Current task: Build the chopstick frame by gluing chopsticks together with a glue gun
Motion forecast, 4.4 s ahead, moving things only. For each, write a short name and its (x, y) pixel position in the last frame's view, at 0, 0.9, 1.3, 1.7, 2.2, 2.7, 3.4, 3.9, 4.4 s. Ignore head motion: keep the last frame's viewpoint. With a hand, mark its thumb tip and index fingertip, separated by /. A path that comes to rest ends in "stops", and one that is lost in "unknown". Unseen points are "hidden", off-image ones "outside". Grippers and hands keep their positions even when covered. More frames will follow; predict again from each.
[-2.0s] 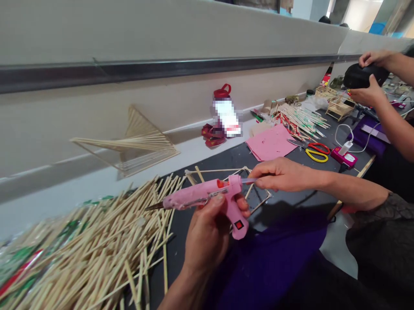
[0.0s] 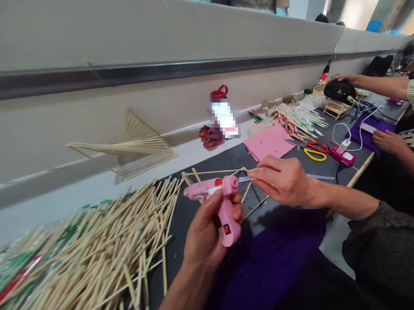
pink hot glue gun: (217, 191) (214, 191) (215, 193) (209, 193) (210, 194) (210, 193) (209, 196) (204, 195) (199, 195)
translucent glue stick: (287, 178) (287, 179) (283, 186) (281, 177) (281, 175) (280, 185) (285, 191) (285, 192) (274, 181)
left hand: (229, 192)/(233, 191) (243, 192)/(240, 203) (241, 192)/(241, 203) (236, 193)/(237, 201) (236, 191)/(237, 200) (238, 194)/(239, 205) (240, 197)/(242, 213) unknown
right hand: (253, 180)/(251, 180) (256, 185)/(258, 185) (249, 188)/(250, 186) (249, 182)/(252, 184) (246, 183)/(252, 183) (244, 189)/(255, 194) (246, 195)/(260, 196) (242, 190)/(256, 195) (243, 186)/(239, 185)

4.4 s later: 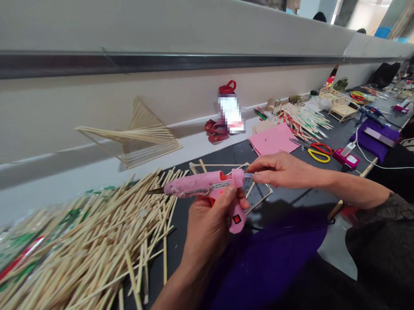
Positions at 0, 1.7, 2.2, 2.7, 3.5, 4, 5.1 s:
pink hot glue gun: (209, 185) (215, 189) (218, 191) (219, 192) (216, 186) (221, 186) (310, 131)
translucent glue stick: (281, 177) (290, 177) (289, 187) (298, 193) (281, 180) (281, 202) (280, 194)
left hand: (241, 183)/(240, 192) (247, 190)/(244, 198) (252, 191)/(248, 209) (250, 194)/(246, 215) (244, 183)/(243, 186) (247, 186)/(245, 191) (290, 234)/(294, 245)
right hand: (251, 180)/(246, 179) (259, 182)/(260, 178) (262, 185)/(266, 193) (262, 191)/(267, 196) (258, 180)/(248, 168) (275, 187)/(272, 192) (302, 153)/(290, 148)

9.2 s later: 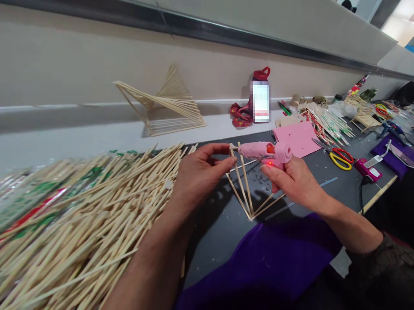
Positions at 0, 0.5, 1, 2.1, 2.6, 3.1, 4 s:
pink hot glue gun: (267, 153) (281, 144) (289, 120) (268, 133) (269, 133) (269, 134) (272, 129)
open chopstick frame: (255, 183) (270, 180) (271, 176) (274, 174) stops
right hand: (260, 166)/(259, 165) (282, 174)/(279, 164) (296, 124)/(287, 137) (266, 141)/(276, 148) (268, 141)/(277, 148) (267, 142)/(275, 148) (276, 129)/(270, 145)

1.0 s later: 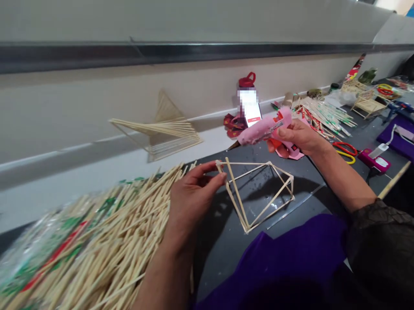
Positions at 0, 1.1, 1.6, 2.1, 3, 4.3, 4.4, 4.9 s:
pink hot glue gun: (268, 128) (254, 143) (255, 143) (255, 143) (258, 138) (262, 135) (262, 138) (257, 142)
right hand: (274, 133)/(272, 145) (252, 151)/(265, 156) (254, 152)/(266, 156) (254, 152)/(264, 156) (259, 139)/(260, 154) (263, 138)/(265, 150) (261, 142)/(266, 151) (258, 148)/(264, 155)

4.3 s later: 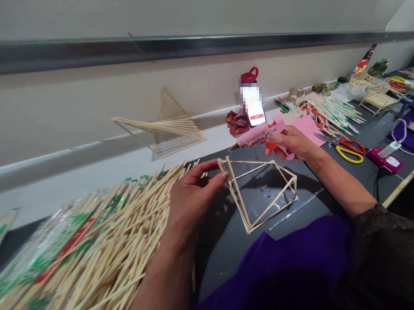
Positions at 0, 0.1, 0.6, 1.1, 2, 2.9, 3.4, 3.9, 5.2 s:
pink hot glue gun: (263, 133) (264, 136) (259, 140) (258, 143) (256, 147) (256, 147) (259, 142) (257, 144) (281, 117)
right hand: (265, 137)/(267, 149) (263, 141)/(268, 150) (259, 147)/(266, 154) (258, 154)/(263, 158) (254, 160)/(249, 155) (255, 160)/(252, 156) (260, 153)/(265, 157) (258, 156)/(263, 159) (293, 118)/(280, 139)

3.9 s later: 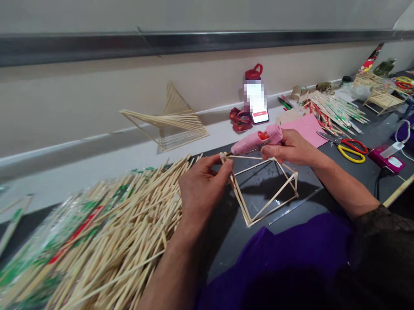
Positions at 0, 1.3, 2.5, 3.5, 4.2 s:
pink hot glue gun: (259, 139) (283, 113) (270, 129) (273, 131) (275, 127)
left hand: (229, 162)/(228, 158) (234, 163)/(223, 153) (228, 149)/(226, 143) (245, 195)/(241, 192) (251, 197)/(244, 201)
right hand: (260, 151)/(265, 155) (296, 113)/(282, 134) (272, 132)/(274, 146) (275, 136)/(275, 144) (277, 132)/(277, 142)

